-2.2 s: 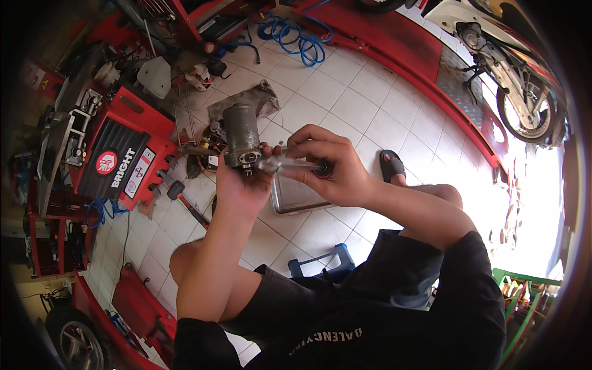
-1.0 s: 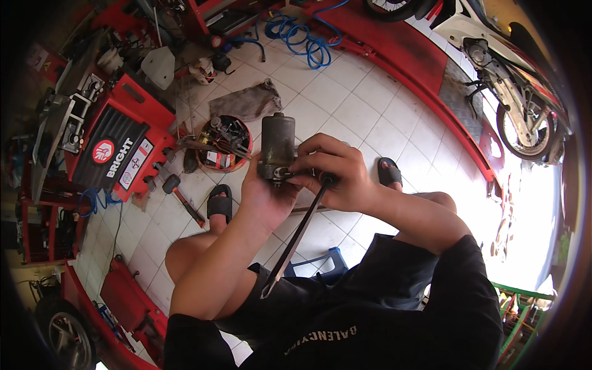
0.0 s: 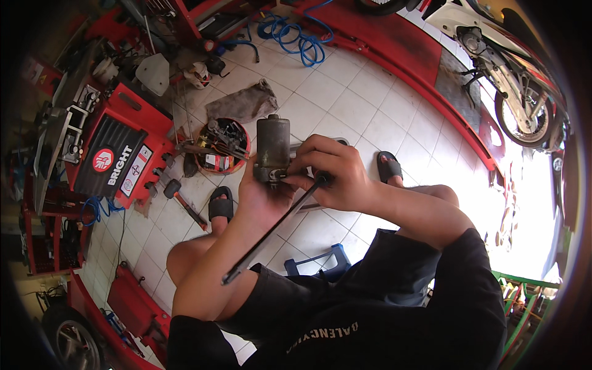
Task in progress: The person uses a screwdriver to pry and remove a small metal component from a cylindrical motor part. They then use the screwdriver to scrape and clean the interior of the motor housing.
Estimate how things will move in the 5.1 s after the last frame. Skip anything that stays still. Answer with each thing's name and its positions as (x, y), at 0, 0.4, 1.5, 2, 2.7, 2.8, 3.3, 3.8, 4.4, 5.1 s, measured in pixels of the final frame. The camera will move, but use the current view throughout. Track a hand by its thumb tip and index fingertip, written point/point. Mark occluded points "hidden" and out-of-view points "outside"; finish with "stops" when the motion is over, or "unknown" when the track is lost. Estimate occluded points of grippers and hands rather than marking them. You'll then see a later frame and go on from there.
grey cylindrical starter motor: (273, 149) (272, 149) (274, 151) (269, 147) (223, 129) (224, 130) (235, 135) (258, 143) (266, 148) (279, 159)
long red-handled screwdriver: (294, 207) (302, 221) (298, 223) (307, 171) (359, 104) (352, 111) (375, 106) (407, 154) (390, 173) (384, 135)
left hand: (255, 151)/(278, 146) (254, 151)/(279, 145) (253, 151)/(280, 151) (248, 147)/(274, 144) (196, 126)/(233, 120) (199, 125)/(234, 121) (211, 126)/(241, 127) (240, 131)/(257, 134) (248, 134)/(264, 138) (262, 143)/(278, 147)
right hand: (296, 183)/(296, 169) (298, 183)/(298, 172) (298, 189)/(300, 174) (303, 178)/(308, 156) (377, 100)/(349, 76) (380, 103)/(341, 80) (354, 127)/(345, 119) (380, 162)/(384, 155) (351, 175)/(353, 156) (328, 169)/(323, 135)

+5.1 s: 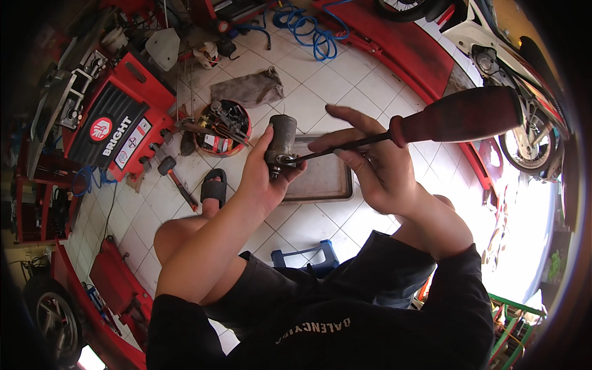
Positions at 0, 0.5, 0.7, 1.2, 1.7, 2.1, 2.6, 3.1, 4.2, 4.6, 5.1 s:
grey cylindrical starter motor: (282, 144) (287, 144) (286, 146) (284, 148) (286, 147) (282, 140) (270, 139) (226, 128) (208, 117) (261, 129) (295, 144)
long red-handled screwdriver: (396, 132) (395, 144) (388, 148) (391, 169) (408, 156) (412, 183) (408, 145) (371, 125) (316, 147) (336, 122) (311, 164)
left hand: (267, 126)/(283, 133) (272, 125)/(289, 133) (271, 128)/(287, 135) (271, 131)/(286, 139) (270, 129)/(288, 137) (266, 122)/(281, 131) (254, 124)/(267, 129) (206, 112)/(225, 114) (188, 106)/(209, 109) (242, 112)/(261, 119) (280, 136)/(289, 144)
right hand: (336, 158)/(336, 123) (339, 157)/(325, 139) (335, 161)/(320, 152) (325, 167)/(320, 166) (336, 165)/(330, 162) (342, 161)/(332, 172) (336, 152)/(323, 152) (359, 115)/(346, 118) (309, 156)/(311, 155) (309, 143)/(308, 132) (301, 176)/(304, 158)

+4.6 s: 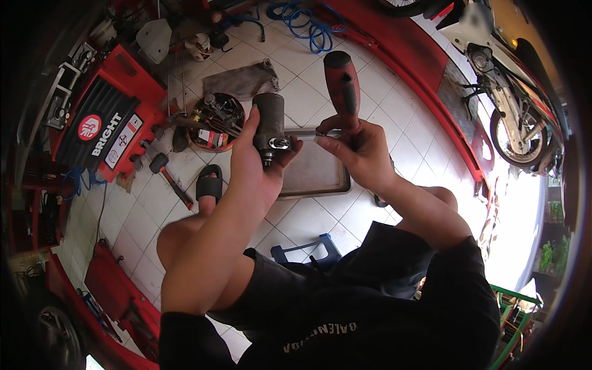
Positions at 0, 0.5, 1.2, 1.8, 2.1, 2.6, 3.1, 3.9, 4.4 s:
grey cylindrical starter motor: (270, 126) (304, 141) stops
long red-handled screwdriver: (350, 120) (324, 163) (318, 165) (317, 166) (319, 164) (317, 166) (317, 166) (313, 173) (317, 179)
left hand: (251, 108)/(269, 115) (290, 133)/(298, 141) (292, 131)/(298, 143) (296, 133)/(300, 143) (294, 132)/(302, 144) (290, 131)/(300, 143) (289, 132)/(297, 145) (292, 133)/(302, 144) (298, 134)/(303, 136)
right hand: (323, 141)/(321, 130) (314, 176)/(317, 157) (320, 173)/(315, 159) (319, 172)/(316, 160) (315, 174)/(318, 160) (314, 177)/(316, 159) (315, 177)/(315, 161) (323, 177)/(318, 164) (327, 180)/(319, 168)

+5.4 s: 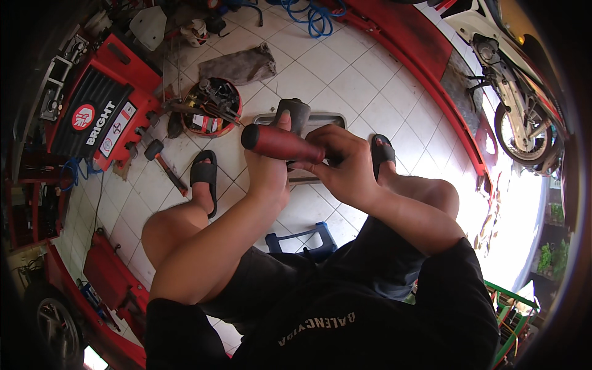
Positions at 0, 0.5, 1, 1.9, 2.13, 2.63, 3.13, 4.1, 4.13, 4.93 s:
grey cylindrical starter motor: (293, 125) (290, 129) (293, 133) (254, 108) (267, 107) (236, 109) (261, 127) (269, 125) (269, 126) (276, 127)
long red-handled screwdriver: (308, 152) (307, 165) (313, 185) (396, 102) (400, 97) (392, 110) (421, 148) (427, 147) (427, 148) (423, 137)
left hand: (282, 117)/(290, 127) (283, 115)/(291, 116) (277, 116)/(302, 128) (225, 97)/(253, 101) (238, 90)/(269, 97) (212, 99)/(239, 103) (241, 111)/(260, 116) (249, 109)/(270, 114) (249, 109)/(271, 115) (256, 111)/(278, 119)
right hand: (301, 164)/(308, 148) (315, 163)/(307, 150) (307, 168)/(310, 150) (391, 111)/(381, 78) (409, 100)/(400, 75) (376, 137)/(369, 108) (371, 149)/(381, 147) (381, 144)/(394, 147) (380, 146)/(393, 148) (385, 142)/(390, 140)

